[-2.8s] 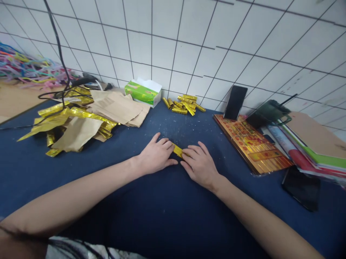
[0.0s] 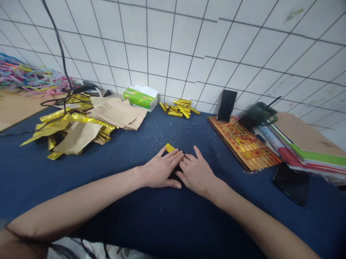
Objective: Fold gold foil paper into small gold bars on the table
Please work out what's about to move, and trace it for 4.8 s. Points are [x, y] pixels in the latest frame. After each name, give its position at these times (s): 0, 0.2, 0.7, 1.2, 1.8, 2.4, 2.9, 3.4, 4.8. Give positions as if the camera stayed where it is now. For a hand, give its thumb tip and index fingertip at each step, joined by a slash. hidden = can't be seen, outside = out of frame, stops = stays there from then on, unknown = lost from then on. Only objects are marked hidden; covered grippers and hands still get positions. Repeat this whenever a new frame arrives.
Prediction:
left hand: [182, 188]/[185, 157] [178, 179]/[182, 154] [174, 169]/[176, 147] [173, 167]/[175, 147] [168, 147]/[170, 146] [180, 172]/[180, 150] [176, 172]/[176, 148] [169, 152]/[173, 141] [166, 154]/[168, 156]
right hand: [176, 171]/[178, 163] [176, 171]/[177, 160] [179, 165]/[178, 161] [179, 160]/[178, 159] [185, 151]/[180, 151] [180, 154]/[177, 148] [177, 166]/[178, 154] [183, 153]/[183, 147] [182, 157]/[179, 158]

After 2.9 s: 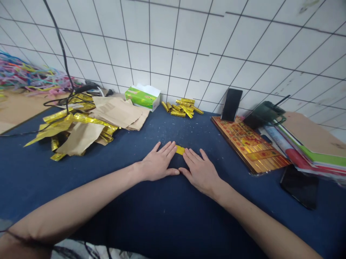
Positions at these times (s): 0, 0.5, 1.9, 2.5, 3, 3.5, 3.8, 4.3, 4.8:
left hand: [180, 173]/[179, 149] [173, 153]/[176, 142] [169, 155]/[171, 157] [168, 151]/[169, 153] [168, 151]/[167, 149] [169, 152]/[171, 153] [170, 157]/[171, 158] [173, 165]/[177, 158] [177, 173]/[175, 161]
right hand: [181, 168]/[182, 154] [186, 154]/[187, 148] [186, 158]/[182, 159] [188, 154]/[184, 154] [188, 155]/[183, 155] [188, 155]/[183, 155] [187, 155]/[182, 157] [186, 155]/[183, 158] [181, 169]/[175, 159]

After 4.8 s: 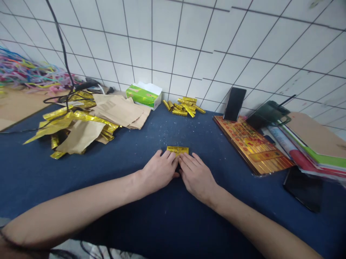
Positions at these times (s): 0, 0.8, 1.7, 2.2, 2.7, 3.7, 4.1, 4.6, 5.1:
left hand: [178, 173]/[176, 161] [178, 180]/[175, 160] [183, 187]/[180, 169] [183, 187]/[181, 166] [181, 176]/[184, 157] [182, 175]/[185, 157] [183, 175]/[184, 158] stops
right hand: [182, 169]/[177, 159] [180, 175]/[178, 160] [181, 172]/[176, 156] [182, 164]/[182, 149] [191, 153]/[185, 149] [190, 153]/[191, 157] [193, 154]/[193, 160] [191, 155]/[195, 161] [183, 172]/[181, 158]

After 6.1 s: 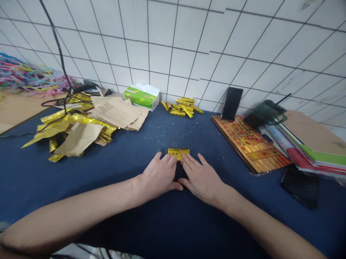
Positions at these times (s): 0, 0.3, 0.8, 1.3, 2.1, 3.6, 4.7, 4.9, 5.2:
left hand: [183, 187]/[177, 162] [178, 182]/[172, 163] [177, 183]/[173, 161] [177, 179]/[172, 161] [179, 161]/[174, 153] [182, 159]/[178, 154] [179, 164]/[180, 153] [180, 164]/[181, 155] [179, 164]/[185, 157]
right hand: [179, 179]/[180, 160] [180, 179]/[180, 160] [185, 179]/[185, 162] [179, 189]/[183, 166] [174, 201]/[178, 175] [170, 196]/[175, 170] [195, 156]/[193, 158] [191, 158]/[185, 155] [189, 160]/[187, 158]

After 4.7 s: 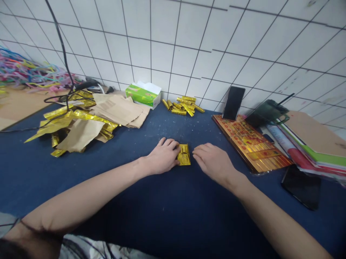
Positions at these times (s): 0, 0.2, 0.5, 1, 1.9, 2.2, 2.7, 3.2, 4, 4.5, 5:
folded gold foil paper: [183, 155] [183, 155] [183, 155] [183, 155] [180, 156] [181, 155] [179, 155] [177, 155] stops
left hand: [179, 162]/[181, 151] [180, 162]/[181, 154] [179, 162]/[185, 155] [180, 162]/[185, 156] [181, 168]/[178, 164] [174, 162]/[179, 163] [170, 162]/[178, 164] [173, 157]/[179, 156] [171, 158]/[165, 161] [171, 157]/[167, 160] [171, 154]/[165, 159]
right hand: [196, 154]/[193, 157] [191, 156]/[186, 153] [189, 158]/[188, 156] [193, 156]/[187, 154] [186, 159]/[185, 161] [185, 161]/[182, 161] [185, 157]/[182, 160] [183, 153]/[181, 155] stops

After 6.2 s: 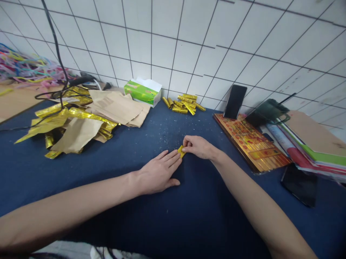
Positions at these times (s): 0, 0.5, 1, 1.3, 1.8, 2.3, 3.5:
folded gold foil paper: [180, 153] [180, 153] [176, 147] stops
left hand: [179, 182]/[182, 161] [181, 186]/[182, 162] [187, 185]/[182, 159] [187, 186]/[184, 160] [187, 189]/[184, 159] [186, 194]/[183, 163] [182, 194]/[182, 163]
right hand: [183, 149]/[184, 148] [183, 148]/[185, 147] [177, 140]/[176, 138] [178, 141]/[180, 138] [183, 140]/[179, 141] [178, 158]/[175, 146] [179, 151]/[177, 145]

